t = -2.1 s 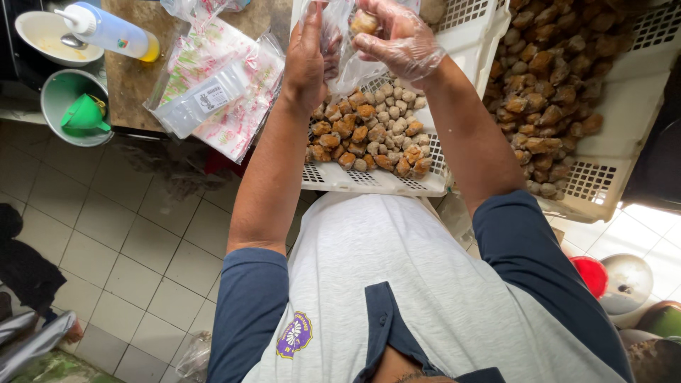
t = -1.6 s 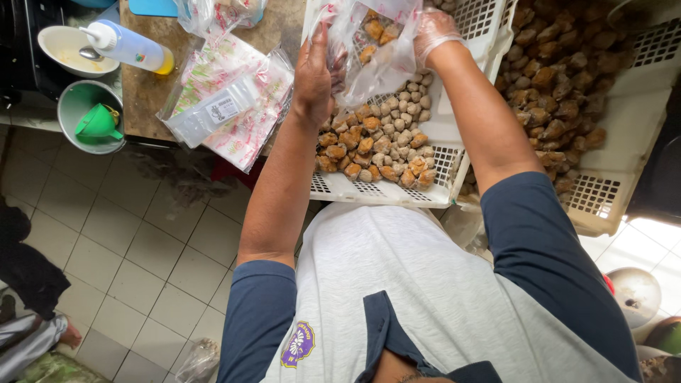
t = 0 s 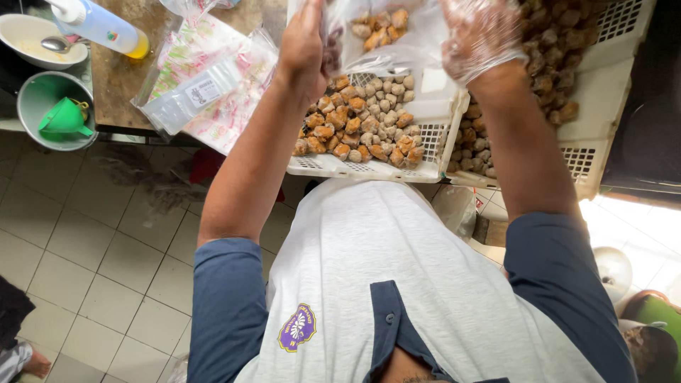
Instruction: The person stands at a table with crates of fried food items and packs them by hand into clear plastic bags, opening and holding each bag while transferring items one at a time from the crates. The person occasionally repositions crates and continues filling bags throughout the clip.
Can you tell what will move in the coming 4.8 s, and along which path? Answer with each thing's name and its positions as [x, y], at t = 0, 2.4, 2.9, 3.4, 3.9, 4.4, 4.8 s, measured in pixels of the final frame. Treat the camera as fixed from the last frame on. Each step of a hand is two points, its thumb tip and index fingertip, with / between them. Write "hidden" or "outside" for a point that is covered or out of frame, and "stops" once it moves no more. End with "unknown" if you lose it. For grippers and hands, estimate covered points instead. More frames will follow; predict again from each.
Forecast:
clear plastic bag: [383, 34] [384, 71] [385, 74] [386, 77] [386, 75] [369, 73] [384, 82]
fried tofu piece: [405, 144] hidden hidden [412, 149] [390, 110] [366, 68] hidden
fried tofu piece: [397, 156] [397, 156] [397, 156] [397, 156] [397, 156] [397, 156] [374, 155]
left hand: outside/[335, 10] [349, 44]/[351, 58] unknown
right hand: [431, 55]/[443, 14] [401, 137]/[408, 130] [416, 159]/[412, 141] [415, 154]/[413, 146] [415, 155]/[404, 147] [393, 78]/[396, 62] [384, 160]/[375, 150]

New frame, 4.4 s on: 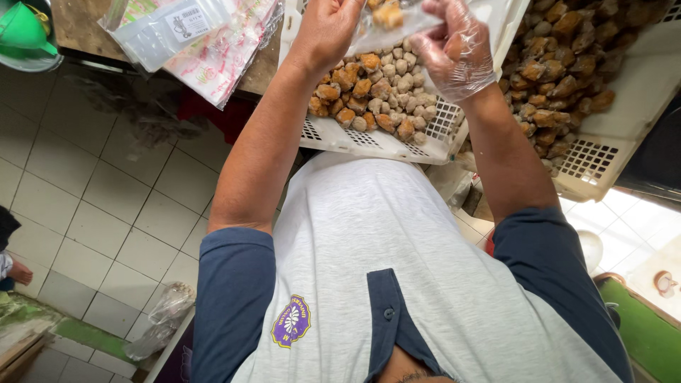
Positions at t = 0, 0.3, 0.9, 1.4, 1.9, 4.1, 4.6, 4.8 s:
clear plastic bag: [392, 21] [406, 33] [392, 21] [404, 22] [391, 19] [410, 26] [409, 20] [409, 17]
fried tofu piece: [385, 122] [380, 122] [395, 34] hidden hidden hidden hidden hidden
left hand: outside/[351, 27] [367, 4]/[363, 19] outside/[366, 18] outside/[359, 15] outside/[366, 17] outside/[371, 13] unknown
right hand: [419, 32]/[426, 11] [391, 127]/[383, 114] [400, 54]/[407, 40] [381, 85]/[373, 72] [398, 44]/[400, 28] [410, 106]/[414, 95] [344, 105]/[331, 81] [360, 99]/[350, 88]

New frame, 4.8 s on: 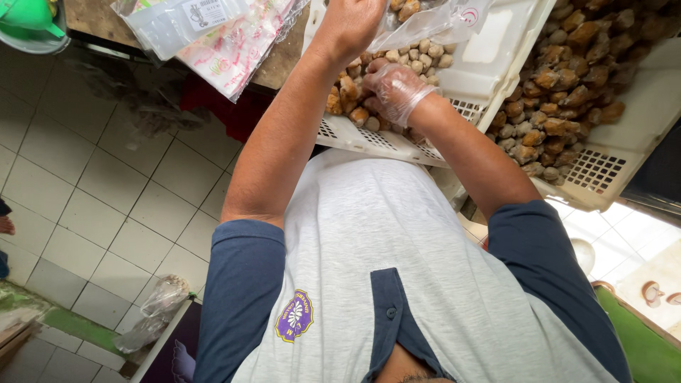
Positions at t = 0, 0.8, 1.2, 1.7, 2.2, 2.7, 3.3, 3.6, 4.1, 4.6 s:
clear plastic bag: [428, 19] [424, 24] [433, 15] [421, 21] [421, 14] [416, 15] [416, 30] [403, 29] [419, 11] outside
fried tofu piece: hidden hidden hidden hidden hidden [411, 88] [421, 41] [427, 13] hidden hidden
left hand: outside/[380, 4] outside/[379, 4] outside/[385, 5] outside/[383, 11] outside/[381, 9] outside/[383, 10] outside/[378, 26] outside/[377, 24] outside/[377, 8] outside/[390, 8]
right hand: [373, 99]/[363, 87] [353, 110]/[337, 87] [414, 114]/[405, 100] [377, 79]/[375, 69] [371, 94]/[359, 81] outside [415, 94]/[403, 87] [412, 19]/[409, 20] [360, 61]/[346, 44] [411, 39]/[410, 25]

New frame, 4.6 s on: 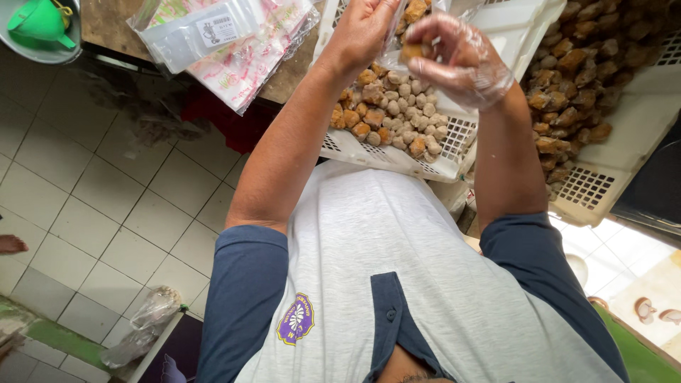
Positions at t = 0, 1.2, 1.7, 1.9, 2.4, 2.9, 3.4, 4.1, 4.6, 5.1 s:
clear plastic bag: [417, 23] [420, 36] [422, 29] [406, 37] [417, 40] [417, 34] [406, 36] [429, 40] [427, 41] [415, 31]
fried tofu piece: hidden hidden [390, 89] [409, 24] hidden hidden hidden hidden hidden hidden
left hand: outside/[392, 31] outside/[380, 32] outside/[393, 24] outside/[385, 36] [389, 9]/[383, 39] [386, 2]/[382, 38] [392, 5]/[386, 38] [396, 14]/[388, 41] [388, 1]/[381, 38] outside/[383, 38]
right hand: [412, 61]/[410, 48] [363, 72]/[356, 67] [383, 101]/[380, 97] [397, 45]/[408, 22] [394, 112]/[389, 101] [373, 70]/[368, 67] [401, 63]/[395, 60] [478, 33]/[510, 1] [371, 70]/[360, 48] [444, 8]/[441, 6]

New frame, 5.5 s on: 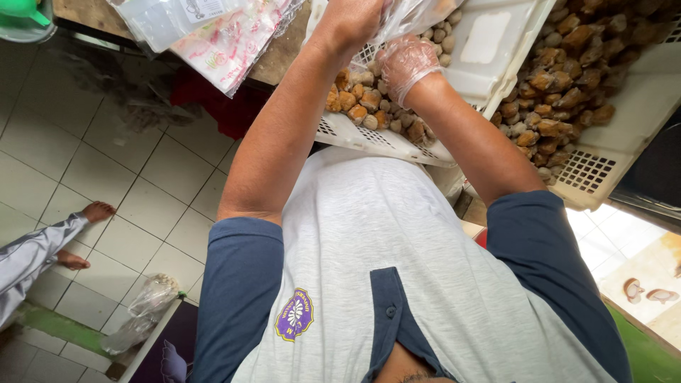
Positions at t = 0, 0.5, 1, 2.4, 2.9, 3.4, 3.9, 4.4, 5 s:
clear plastic bag: [417, 17] outside [418, 16] [425, 11] [399, 28] [403, 36] [404, 33] [410, 30] [410, 25]
fried tofu piece: hidden hidden hidden hidden [355, 103] [355, 103] [355, 103] [355, 103] [389, 65]
left hand: outside/[379, 20] outside/[390, 7] outside/[385, 25] outside/[390, 19] [378, 3]/[374, 33] [379, 11]/[374, 39] [380, 9]/[369, 37] [381, 11]/[373, 38] outside/[371, 31]
right hand: [401, 78]/[393, 58] [404, 74]/[405, 63] [367, 89]/[355, 80] [348, 104]/[341, 92] [426, 40]/[416, 27] [408, 99]/[395, 83] [426, 24]/[425, 34] [395, 97]/[392, 90] [360, 112]/[348, 100]

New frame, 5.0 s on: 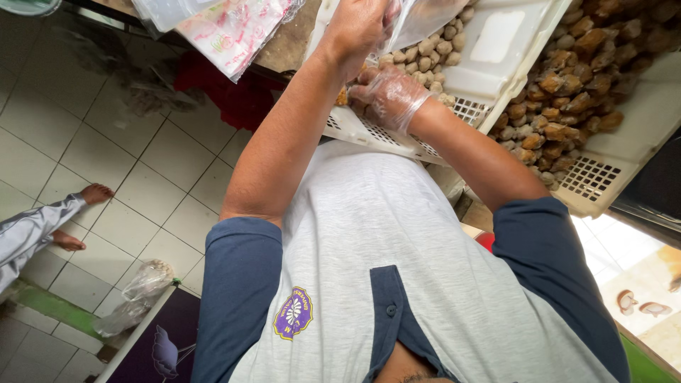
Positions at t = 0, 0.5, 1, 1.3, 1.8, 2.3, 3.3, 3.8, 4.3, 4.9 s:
clear plastic bag: [424, 19] [412, 14] [437, 25] [423, 35] [411, 24] [428, 28] [431, 18] [432, 22] [428, 12] [426, 15]
fried tofu piece: [400, 58] [442, 17] hidden hidden hidden hidden hidden hidden hidden hidden
fried tofu piece: hidden [391, 105] [391, 105] [404, 77] [432, 15] hidden hidden hidden hidden hidden
left hand: outside/[384, 23] outside/[385, 18] outside/[385, 21] [393, 4]/[388, 35] outside/[405, 13] outside/[394, 19] outside/[391, 18] outside/[385, 21] outside/[381, 21] outside/[386, 23]
right hand: [367, 105]/[357, 92] [414, 44]/[418, 34] [489, 20]/[500, 6] [399, 98]/[393, 95] [420, 33]/[427, 28] [364, 79]/[355, 75] [367, 89]/[372, 87] [373, 110]/[363, 103] [395, 70]/[388, 69] [395, 85]/[406, 76]

